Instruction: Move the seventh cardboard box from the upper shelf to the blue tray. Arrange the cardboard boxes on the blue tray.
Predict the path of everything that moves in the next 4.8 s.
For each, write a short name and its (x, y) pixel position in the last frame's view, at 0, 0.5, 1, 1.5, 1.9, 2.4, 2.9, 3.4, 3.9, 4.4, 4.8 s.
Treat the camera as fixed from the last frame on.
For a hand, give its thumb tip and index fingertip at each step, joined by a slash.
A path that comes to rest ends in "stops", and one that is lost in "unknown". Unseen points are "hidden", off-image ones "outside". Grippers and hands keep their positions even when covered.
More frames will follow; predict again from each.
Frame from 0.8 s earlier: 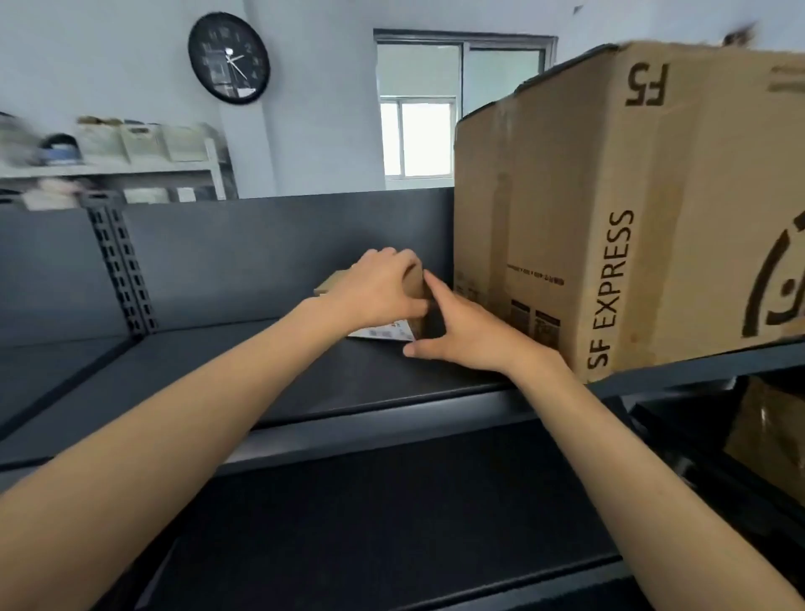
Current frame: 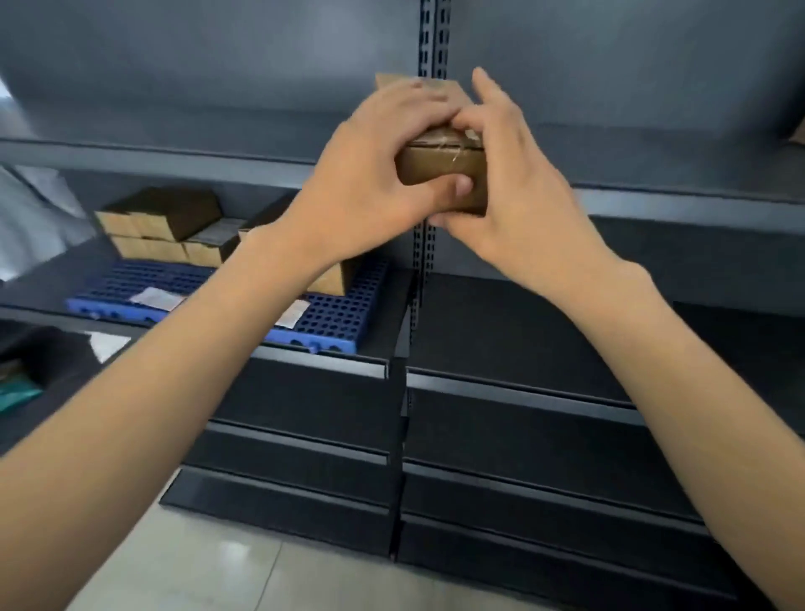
small taped cardboard box: (434, 145) (92, 293) (143, 234) (192, 217) (189, 222) (195, 225) (200, 227) (186, 220) (199, 220) (193, 218) (187, 216)
left hand: (463, 179)/(459, 111) (115, 328)/(107, 269) (144, 254)/(147, 216) (148, 218)/(153, 183) (156, 239)/(166, 200) (155, 244)/(162, 202) (159, 235)/(169, 205) (145, 219)/(159, 190) (140, 246)/(155, 207) (148, 242)/(157, 207) (149, 239)/(153, 192)
right hand: (433, 219)/(457, 124) (104, 342)/(111, 278) (154, 267)/(152, 226) (190, 241)/(204, 213) (180, 240)/(199, 213) (187, 251)/(194, 213) (193, 254)/(196, 211) (164, 241)/(174, 196) (188, 249)/(181, 209) (161, 247)/(174, 209) (155, 237)/(170, 204)

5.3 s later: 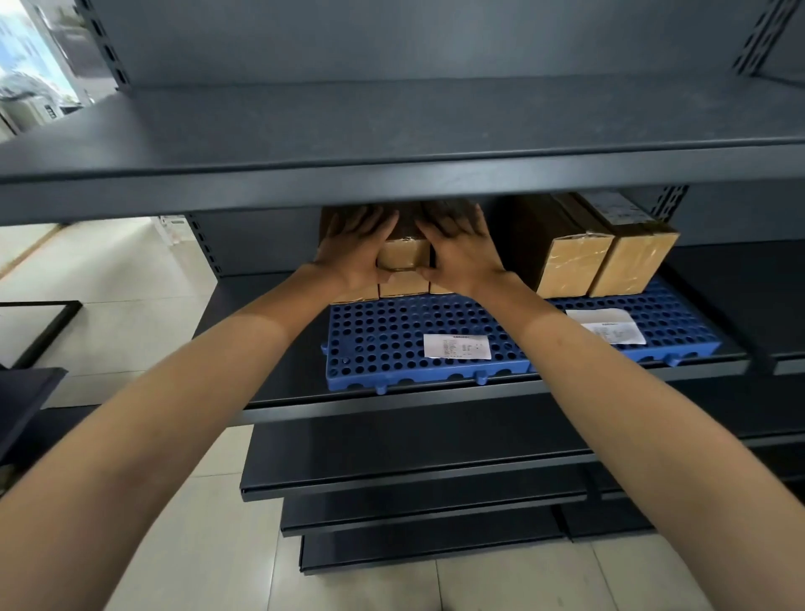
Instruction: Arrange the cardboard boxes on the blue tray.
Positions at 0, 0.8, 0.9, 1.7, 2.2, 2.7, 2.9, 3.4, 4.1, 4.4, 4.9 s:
left hand: (393, 274)/(392, 207) (394, 268)/(391, 214) (394, 269)/(392, 214) (379, 284)/(371, 214) (384, 284)/(380, 224) (381, 276)/(384, 221) (378, 276)/(385, 221) (417, 272)/(425, 214) (588, 260)/(594, 210) (587, 263)/(588, 222) (585, 295)/(574, 254)
right hand: (420, 270)/(419, 216) (433, 273)/(428, 214) (431, 272)/(424, 214) (439, 290)/(437, 224) (431, 297)/(432, 227) (450, 276)/(438, 225) (451, 276)/(438, 225) (469, 278)/(453, 235) (657, 252)/(642, 223) (644, 268)/(635, 232) (657, 288)/(663, 246)

